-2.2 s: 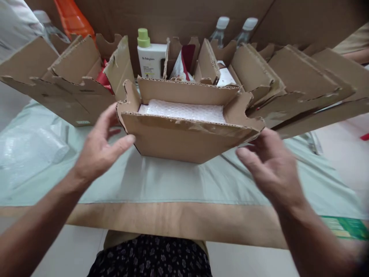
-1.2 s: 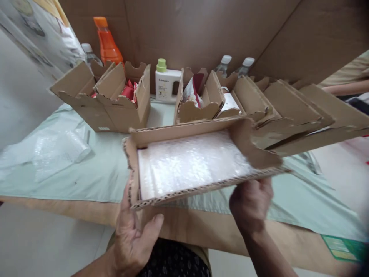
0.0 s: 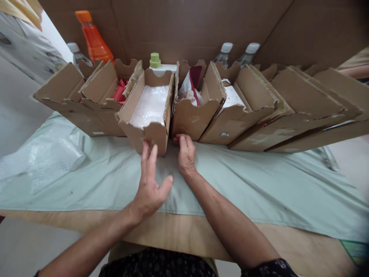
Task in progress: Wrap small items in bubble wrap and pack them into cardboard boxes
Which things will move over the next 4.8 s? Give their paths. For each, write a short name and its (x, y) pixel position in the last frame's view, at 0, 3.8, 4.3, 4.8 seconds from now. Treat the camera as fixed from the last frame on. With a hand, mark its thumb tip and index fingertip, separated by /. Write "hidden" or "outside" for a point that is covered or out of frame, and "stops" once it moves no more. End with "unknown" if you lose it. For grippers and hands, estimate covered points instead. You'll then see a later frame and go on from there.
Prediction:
cardboard box lined with bubble wrap: (148, 113) (152, 98) stops
cardboard box with red snack bags: (111, 96) (200, 142) (205, 142) (205, 142)
bubble wrap strip: (56, 160) (56, 160) (49, 158) (88, 180)
left hand: (167, 174)/(155, 146) (160, 166)/(157, 149) (82, 170)/(79, 160) (76, 194)/(80, 177)

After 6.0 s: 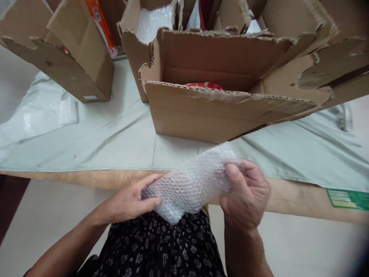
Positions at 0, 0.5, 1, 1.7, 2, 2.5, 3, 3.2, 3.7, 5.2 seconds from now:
bubble wrap strip: (193, 183) (176, 163) (174, 162) (171, 162) (178, 164) (178, 167) (155, 160) (155, 161) (159, 164) (161, 169)
left hand: (159, 198)/(168, 173) (146, 156)/(144, 136) (173, 181)/(181, 164) (163, 179)/(169, 163) (148, 177)/(153, 165) (164, 175)/(169, 166) (154, 170)/(150, 148) (161, 171)/(163, 160) (158, 171)/(162, 166) (166, 190)/(172, 190)
right hand: (226, 163)/(228, 162) (211, 162)/(216, 152) (207, 164)/(207, 150) (196, 166)/(194, 155) (211, 164)/(217, 152) (214, 166)/(222, 156) (170, 171)/(177, 145) (191, 167)/(188, 159) (185, 159)/(189, 144) (187, 179)/(181, 173)

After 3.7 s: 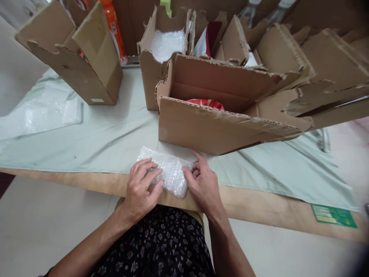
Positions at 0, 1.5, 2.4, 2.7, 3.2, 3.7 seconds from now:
bubble wrap strip: (165, 171) (167, 173) (164, 171) (165, 168) (165, 165) (160, 178)
left hand: (159, 177)/(164, 172) (167, 197)/(172, 198) (162, 190)/(164, 185) (155, 172)/(157, 168) (147, 177)/(144, 164) (160, 182)/(157, 172)
right hand: (185, 167)/(189, 153) (187, 187)/(181, 181) (180, 184)/(174, 179) (180, 178)/(174, 169) (180, 170)/(177, 166) (172, 185)/(169, 180)

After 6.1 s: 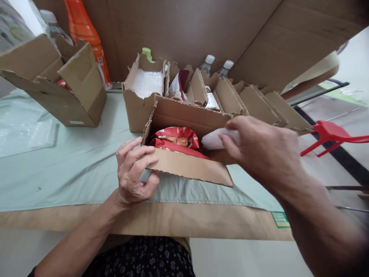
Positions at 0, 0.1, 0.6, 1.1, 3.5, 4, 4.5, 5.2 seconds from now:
cardboard box with red snack bags: (187, 141) (188, 141) (186, 141) hidden (103, 125) (97, 101) (99, 95) (105, 84)
bubble wrap strip: (218, 139) (207, 143) (202, 145) (207, 146) (112, 150) hidden hidden hidden
right hand: (223, 132)/(226, 132) (211, 134)/(214, 136) (203, 142)/(206, 143) (215, 169)/(221, 158) (124, 164)/(126, 145) (121, 140)/(126, 133) (122, 149)/(116, 141) (123, 148)/(118, 145)

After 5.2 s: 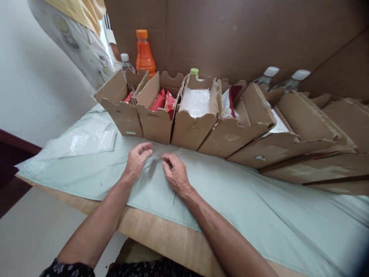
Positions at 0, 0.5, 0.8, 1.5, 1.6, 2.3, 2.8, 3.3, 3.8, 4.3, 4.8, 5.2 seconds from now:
cardboard box with assorted snack packets: (122, 103) (117, 101) (114, 104) (181, 181) (183, 183) (250, 172) (240, 175) stops
bubble wrap strip: (86, 142) (86, 142) (86, 142) (86, 142) (86, 142) (86, 142) (87, 146) (133, 185) (132, 178) (168, 220) (189, 223) (184, 212)
left hand: (151, 149)/(150, 144) (103, 142)/(102, 139) (91, 144)/(90, 140) (134, 195)/(126, 175) (144, 200)/(137, 178) (126, 161)/(124, 150) (111, 156)/(116, 155) (162, 225)/(168, 220) (136, 194)/(140, 188) (140, 202)/(143, 204) (179, 226)/(187, 219) (170, 224)/(176, 210)
right hand: (164, 163)/(159, 159) (127, 118)/(126, 98) (123, 114)/(119, 115) (259, 200)/(265, 175) (249, 224)/(251, 189) (234, 207)/(241, 205) (234, 201)/(243, 207) (238, 235)/(235, 227) (162, 197)/(159, 183) (218, 233)/(208, 237) (241, 253)/(232, 239) (217, 234)/(216, 217)

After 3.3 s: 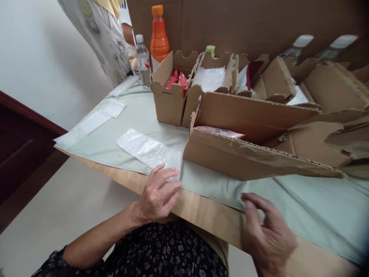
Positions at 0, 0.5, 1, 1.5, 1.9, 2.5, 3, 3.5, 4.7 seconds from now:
bubble wrap strip: (150, 152) (147, 152) (179, 183) (199, 185) (194, 182) (194, 183) (199, 186) (185, 179) (176, 178)
left hand: (174, 186)/(180, 182) (151, 165)/(155, 161) (155, 170)/(158, 172) (189, 190)/(196, 184) (180, 190)/(187, 179) (179, 188)/(183, 181) (181, 190)/(187, 185) (188, 193)/(194, 182) (168, 164)/(171, 154)
right hand: (245, 199)/(242, 194) (174, 169)/(171, 158) (225, 196)/(215, 199) (245, 211)/(238, 200) (224, 201)/(224, 189) (250, 200)/(252, 204) (255, 206)/(265, 196) (215, 206)/(211, 192) (197, 184)/(205, 172)

